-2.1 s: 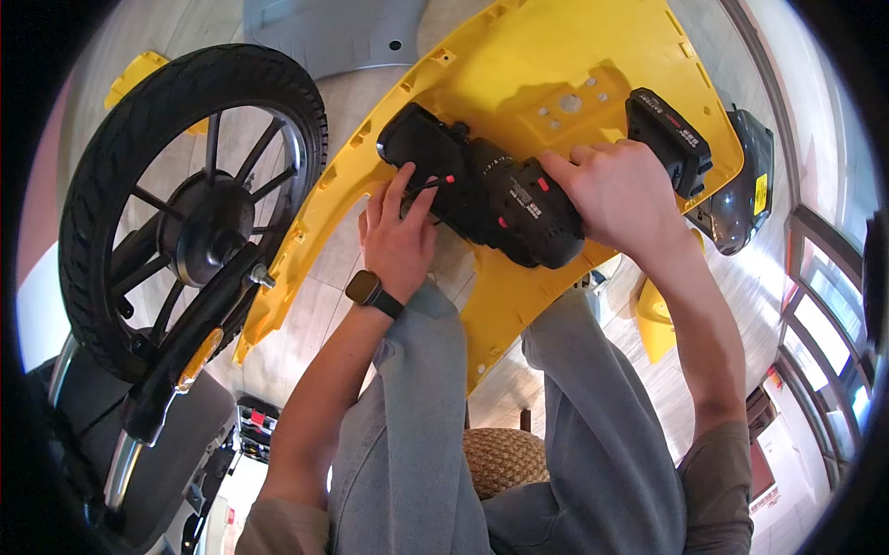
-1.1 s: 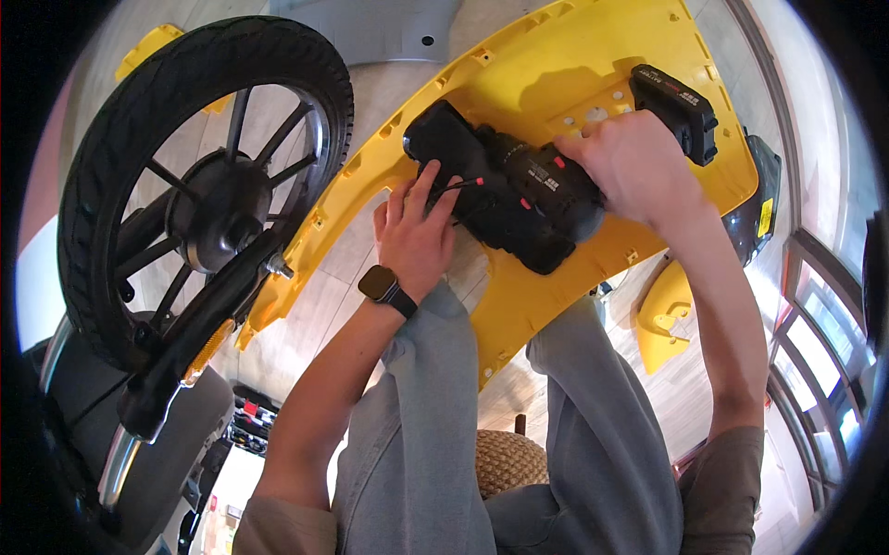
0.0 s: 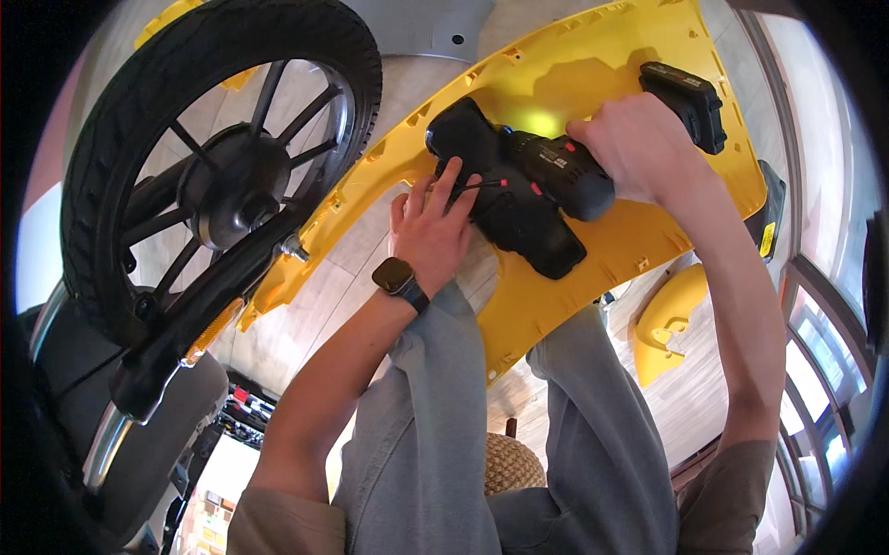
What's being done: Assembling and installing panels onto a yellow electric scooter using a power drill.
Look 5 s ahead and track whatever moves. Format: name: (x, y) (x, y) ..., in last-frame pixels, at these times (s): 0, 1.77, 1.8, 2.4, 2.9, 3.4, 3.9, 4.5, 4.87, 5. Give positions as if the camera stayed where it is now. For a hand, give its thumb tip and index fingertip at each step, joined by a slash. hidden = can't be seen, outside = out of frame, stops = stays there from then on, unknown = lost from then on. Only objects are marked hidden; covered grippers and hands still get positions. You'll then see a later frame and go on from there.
black cordless drill: (583, 164) (639, 243) (641, 260) (642, 358) (607, 332) (609, 324) (632, 327) stops
large yellow scooter front panel: (563, 100) (559, 122) (556, 129) (571, 153) (573, 133) (584, 89) (610, 114) (605, 121) stops
black headlight housing with wire: (500, 197) (497, 194) (491, 194) (510, 188) (521, 200) (567, 167) (560, 155) stops
small black screw: hidden hidden hidden hidden (646, 227) (646, 227) (647, 236) (678, 241) (607, 253) (606, 259)
left hand: (459, 221)/(474, 184) (455, 229)/(469, 190) (449, 230)/(463, 191) (501, 279)/(517, 268) (494, 246)/(552, 229) (569, 196)/(625, 170) (533, 285)/(551, 280) (492, 179)/(490, 156) (575, 239)/(583, 238) (585, 246)/(595, 245)
right hand: (605, 155)/(602, 148) (660, 230)/(651, 199) (669, 256)/(663, 222) (627, 373)/(640, 359) (586, 345)/(609, 328) (580, 336)/(611, 323) (639, 242)/(646, 237) (677, 243)/(683, 238) (610, 266)/(641, 251) (600, 271)/(635, 253)

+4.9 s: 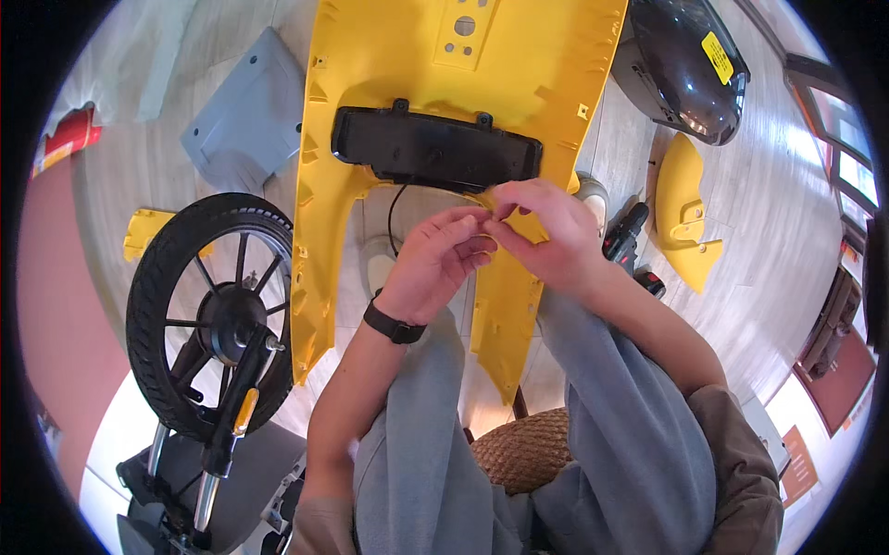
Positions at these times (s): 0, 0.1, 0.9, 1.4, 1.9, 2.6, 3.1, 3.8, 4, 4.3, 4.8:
black cordless drill: (625, 243) (625, 243) (625, 243) (625, 243) (623, 245) (648, 249) (691, 249) (388, 211) (361, 228) (389, 251) (368, 266)
left hand: (461, 220)/(477, 210) (464, 222)/(485, 211) (448, 218)/(453, 210) (388, 187)/(390, 183) (365, 185)/(364, 181) (370, 178)/(366, 177) (368, 177)/(363, 174) (376, 167)/(376, 172) (373, 172)/(373, 175) (359, 209)/(384, 208) (352, 224)/(403, 231)
right hand: (501, 224)/(503, 195) (491, 236)/(491, 205) (619, 165)/(625, 159) (643, 205)/(650, 197) (621, 270)/(639, 239) (637, 265)/(653, 250) (658, 271)/(686, 240) (472, 256)/(453, 203) (433, 256)/(438, 246) (417, 282)/(422, 259) (411, 299)/(416, 248)

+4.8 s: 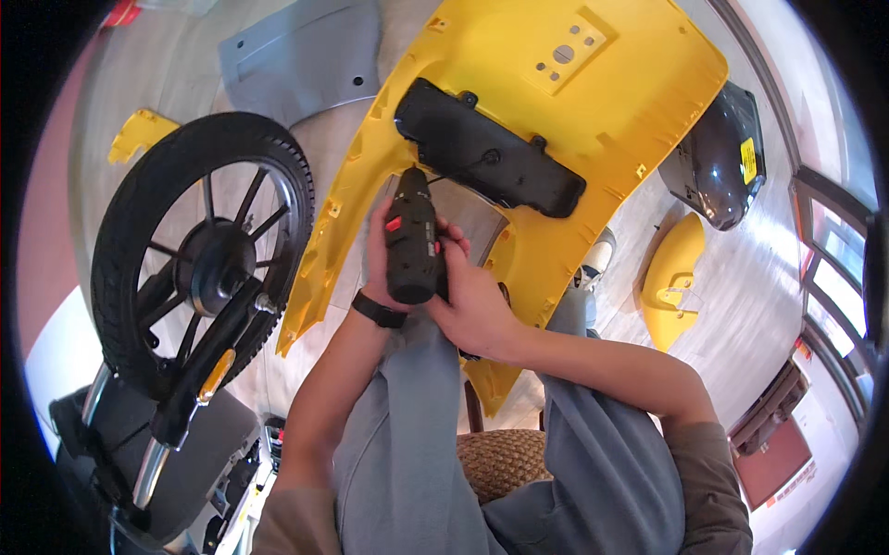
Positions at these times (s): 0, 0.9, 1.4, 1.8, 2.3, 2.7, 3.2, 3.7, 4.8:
black cordless drill: (414, 247) (420, 233) (428, 224) (432, 220) (437, 225) (384, 248) (370, 254) (376, 267) (363, 273)
left hand: (385, 198)/(440, 222) (389, 190)/(441, 214) (389, 184)/(447, 209) (388, 182)/(445, 208) (411, 179)/(474, 183) (422, 179)/(484, 182) (423, 180)/(485, 181) (435, 193)/(492, 197) (431, 197)/(493, 179)
right hand: (426, 292)/(443, 242) (425, 282)/(451, 233) (426, 273)/(448, 238) (425, 271)/(446, 235) (455, 252)/(455, 233) (462, 239)/(457, 227) (467, 246)/(466, 238) (480, 261)/(476, 253) (488, 253)/(483, 236)

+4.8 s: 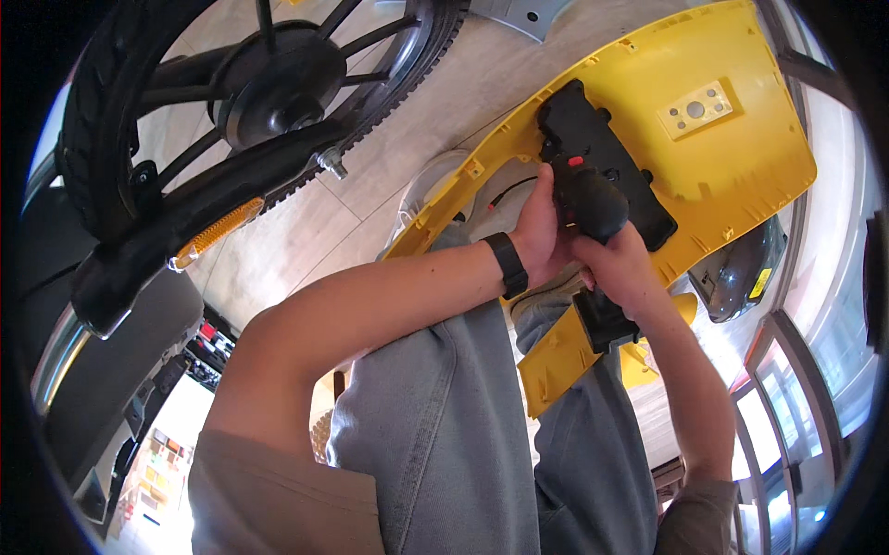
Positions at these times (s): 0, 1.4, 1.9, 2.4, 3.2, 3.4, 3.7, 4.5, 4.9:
black cordless drill: (592, 205) (606, 216) (605, 213) (606, 209) (610, 218) stops
left hand: (548, 162)/(604, 181) (578, 169)/(616, 195) (572, 166)/(615, 192) (573, 162)/(618, 193) (579, 171)/(620, 203) (577, 171)/(618, 206) (577, 172)/(620, 207) (569, 170)/(619, 205) (570, 173)/(616, 203)
right hand: (576, 242)/(573, 224) (573, 240)/(573, 222) (579, 236)/(578, 220) (577, 233)/(575, 223) (580, 244)/(578, 242) (577, 243)/(575, 233) (578, 245)/(577, 239) stops

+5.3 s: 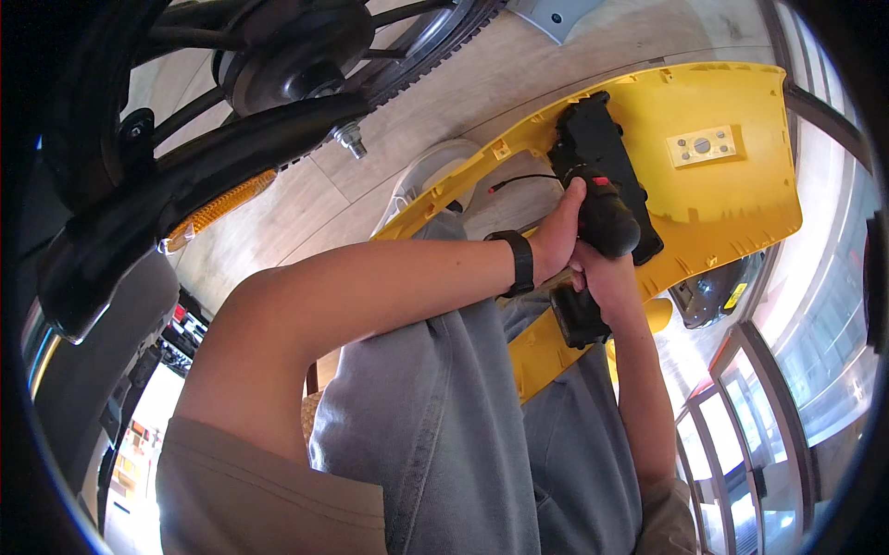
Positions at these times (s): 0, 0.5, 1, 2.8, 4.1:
black cordless drill: (606, 222) (621, 239) (699, 394) (548, 315) (540, 318)
left hand: (574, 173)/(619, 218) (590, 189)/(615, 225) (548, 195)/(553, 210) (527, 203)/(510, 193) (196, 446)/(199, 442)
right hand: (572, 247)/(572, 244) (590, 262)/(586, 244) (666, 403)/(680, 373) (520, 331)/(551, 328) (620, 281)/(633, 278)

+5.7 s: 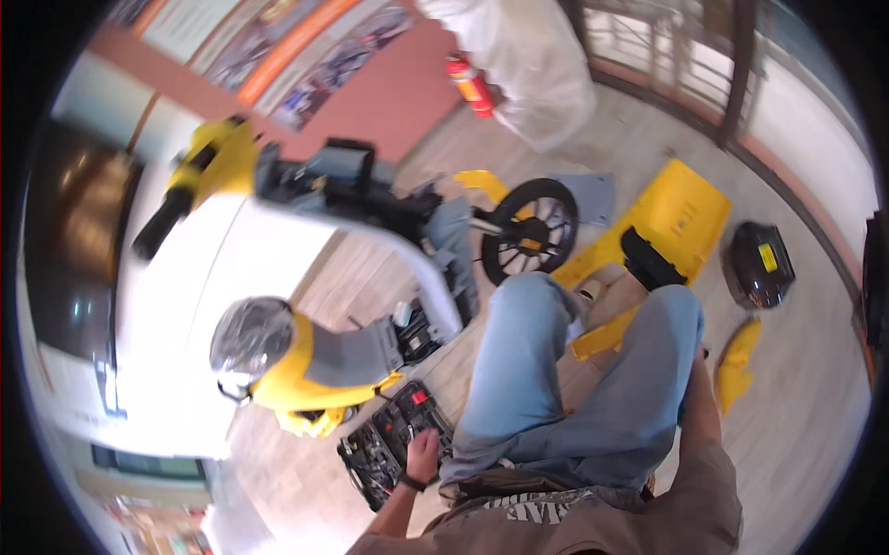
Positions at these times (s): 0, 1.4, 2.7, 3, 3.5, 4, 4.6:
left hand: (432, 435)/(433, 446) (578, 361)/(581, 352) (577, 362)/(578, 359) (579, 364)/(581, 358) (586, 361)/(589, 357) (580, 369)/(579, 359) (568, 378)/(567, 366)
right hand: (679, 319)/(670, 319) (611, 336)/(614, 327) (619, 344)/(623, 344) (618, 346)/(622, 346) (625, 354)/(628, 349) (607, 341)/(608, 339) (556, 380)/(558, 378)

